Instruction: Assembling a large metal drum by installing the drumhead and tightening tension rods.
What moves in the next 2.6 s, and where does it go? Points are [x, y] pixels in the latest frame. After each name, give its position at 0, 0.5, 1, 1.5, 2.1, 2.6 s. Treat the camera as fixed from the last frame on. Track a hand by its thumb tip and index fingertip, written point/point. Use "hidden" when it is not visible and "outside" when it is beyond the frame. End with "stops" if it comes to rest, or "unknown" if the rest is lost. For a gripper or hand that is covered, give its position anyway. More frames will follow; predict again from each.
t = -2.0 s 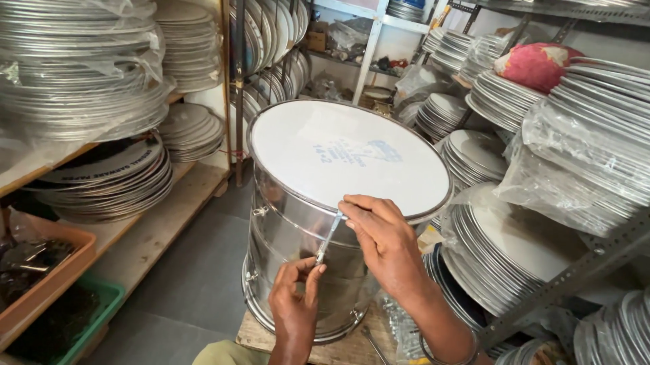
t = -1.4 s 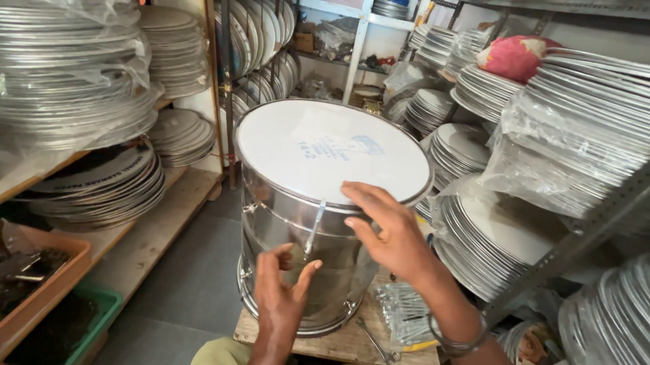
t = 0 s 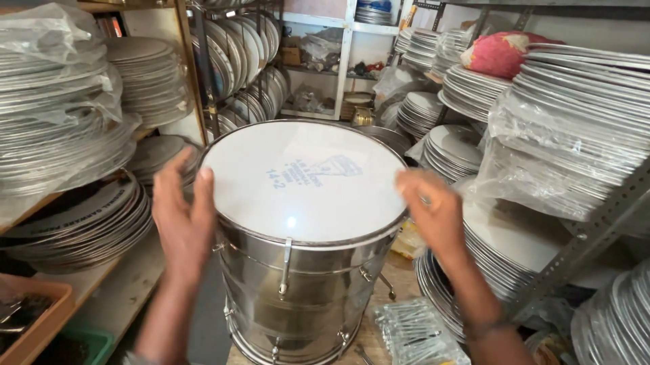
large steel drum with white drumhead: [300, 235] [302, 230] [299, 231] [298, 227] [300, 219] [304, 230]
left hand: [208, 173]/[191, 155] [207, 165]/[206, 168] [201, 172]/[203, 152] [202, 172]/[206, 153] [203, 165]/[200, 150] [208, 163]/[201, 152]
right hand: [403, 187]/[398, 179] [394, 166]/[397, 160] [402, 173]/[403, 160] [400, 172]/[401, 158] [402, 168]/[401, 155] [405, 173]/[402, 161]

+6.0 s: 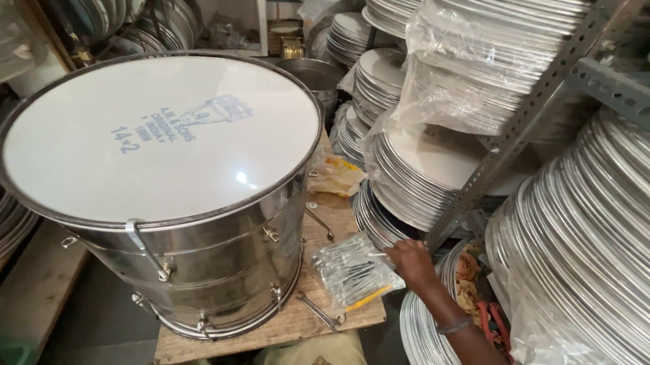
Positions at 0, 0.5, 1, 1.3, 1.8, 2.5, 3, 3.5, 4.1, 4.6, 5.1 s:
large steel drum with white drumhead: [183, 193] [183, 193] [183, 193] [183, 193] [183, 193] [183, 193] [183, 193] [183, 193] [177, 199] [173, 199] [174, 207]
hooked metal tension rod: [380, 254] [335, 334] [317, 339] [321, 352] [318, 348] outside [361, 322] [369, 226] [318, 170] [301, 208] [246, 270]
right hand: [389, 256]/[383, 253] [344, 338]/[337, 337] [337, 349]/[331, 333] [331, 359]/[327, 347] [333, 358]/[327, 340] [321, 361]/[316, 349] [340, 294]/[333, 295] [357, 238]/[349, 236] [309, 176]/[306, 175] [291, 218]/[293, 214] [244, 283]/[245, 277]

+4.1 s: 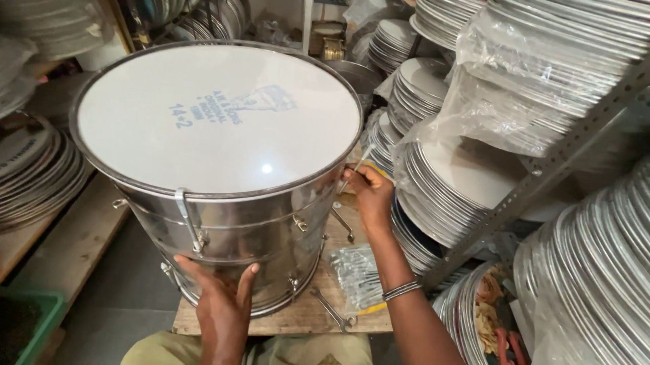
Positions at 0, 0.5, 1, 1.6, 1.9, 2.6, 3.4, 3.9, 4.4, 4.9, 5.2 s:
hooked metal tension rod: [356, 167] [337, 202] [280, 252] [335, 223] [374, 146] [348, 147] [358, 217] [356, 214] [353, 212] [338, 209] [335, 189]
left hand: [250, 273]/[174, 259] [173, 248]/[131, 234] [119, 212]/[136, 231] [94, 222]/[83, 207] [180, 221]/[151, 189] [200, 218]/[182, 189] [199, 222]/[184, 193] stops
right hand: [347, 173]/[344, 171] [327, 210]/[329, 206] [278, 264]/[280, 259] [330, 240]/[322, 236] [369, 164]/[369, 147] [349, 155]/[348, 140] [378, 222]/[377, 217] [373, 217]/[373, 214] [367, 220]/[367, 212] [336, 220]/[342, 214] [330, 200]/[335, 200]

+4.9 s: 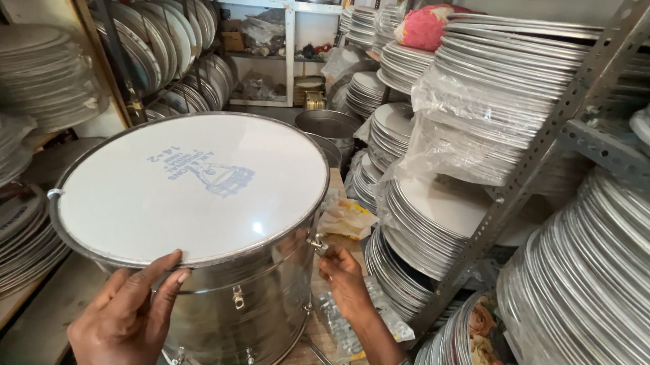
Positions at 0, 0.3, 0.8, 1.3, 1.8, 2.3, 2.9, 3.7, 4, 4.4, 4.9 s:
hooked metal tension rod: [324, 248] [318, 230] [331, 222] [321, 222] [326, 218] [326, 218] [330, 203] hidden hidden hidden hidden
left hand: [181, 278]/[170, 256] [182, 278]/[171, 254] [187, 279]/[173, 254] [185, 278]/[173, 257] [248, 323]/[248, 313] [282, 303]/[328, 307] [355, 245]/[351, 232] [320, 212]/[327, 199] [319, 213]/[324, 199] [322, 216]/[323, 200] [323, 222]/[325, 203]
right hand: [321, 260]/[327, 254] [313, 242]/[318, 241] [330, 226]/[324, 225] [323, 218]/[320, 213] [341, 234]/[342, 218] [331, 345]/[320, 330] [358, 288]/[351, 276] [327, 261]/[325, 257] [326, 260]/[323, 253] [320, 266]/[321, 256] [321, 263]/[315, 263]

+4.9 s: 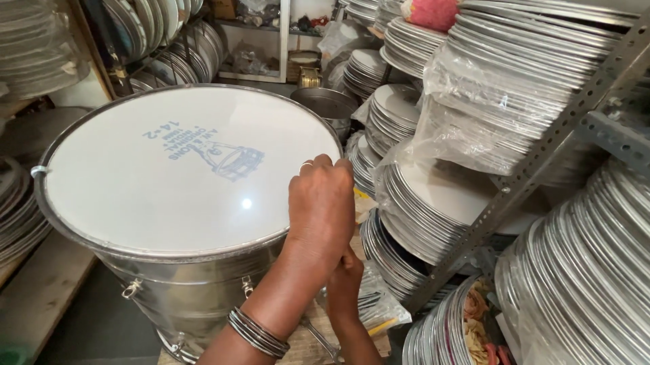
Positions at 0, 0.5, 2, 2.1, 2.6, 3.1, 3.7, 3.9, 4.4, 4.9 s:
large steel drum with white drumhead: [198, 216] [198, 214] [204, 208] [205, 205] [208, 207] [207, 209] [205, 217] [202, 211] [213, 215] [211, 210]
left hand: [336, 207]/[339, 186] [333, 203]/[338, 187] [335, 199]/[343, 184] [338, 194]/[345, 181] [338, 196]/[343, 180] [338, 195]/[343, 180] [338, 192]/[341, 184] [338, 190]/[341, 183] [343, 191]/[345, 183] [345, 186]/[346, 181]
right hand: [326, 247]/[320, 247] [321, 246]/[321, 240] [318, 293]/[341, 262] [332, 305]/[351, 276] [355, 296]/[370, 266] [318, 201]/[335, 178] [315, 241]/[335, 212] [314, 281]/[335, 251] [311, 242]/[320, 227] [334, 238]/[336, 223]

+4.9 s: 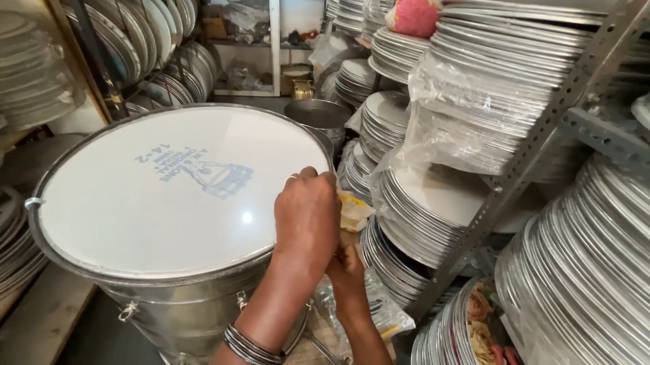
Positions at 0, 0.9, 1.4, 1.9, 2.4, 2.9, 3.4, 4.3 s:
large steel drum with white drumhead: [191, 229] [189, 234] [187, 232] [186, 232] [187, 233] [189, 234] [193, 235] [202, 254]
left hand: [326, 198]/[326, 193] [324, 201]/[326, 195] [327, 203]/[326, 196] [323, 202]/[326, 196] [323, 203]/[324, 196] [325, 204]/[326, 196] [327, 202]/[327, 197] [332, 217]/[328, 206]
right hand: [322, 250]/[323, 234] [326, 250]/[319, 247] [325, 248]/[319, 248] [323, 251]/[317, 243] [322, 253]/[315, 253] [321, 253]/[318, 247] [326, 253]/[317, 249] [328, 251]/[324, 248]

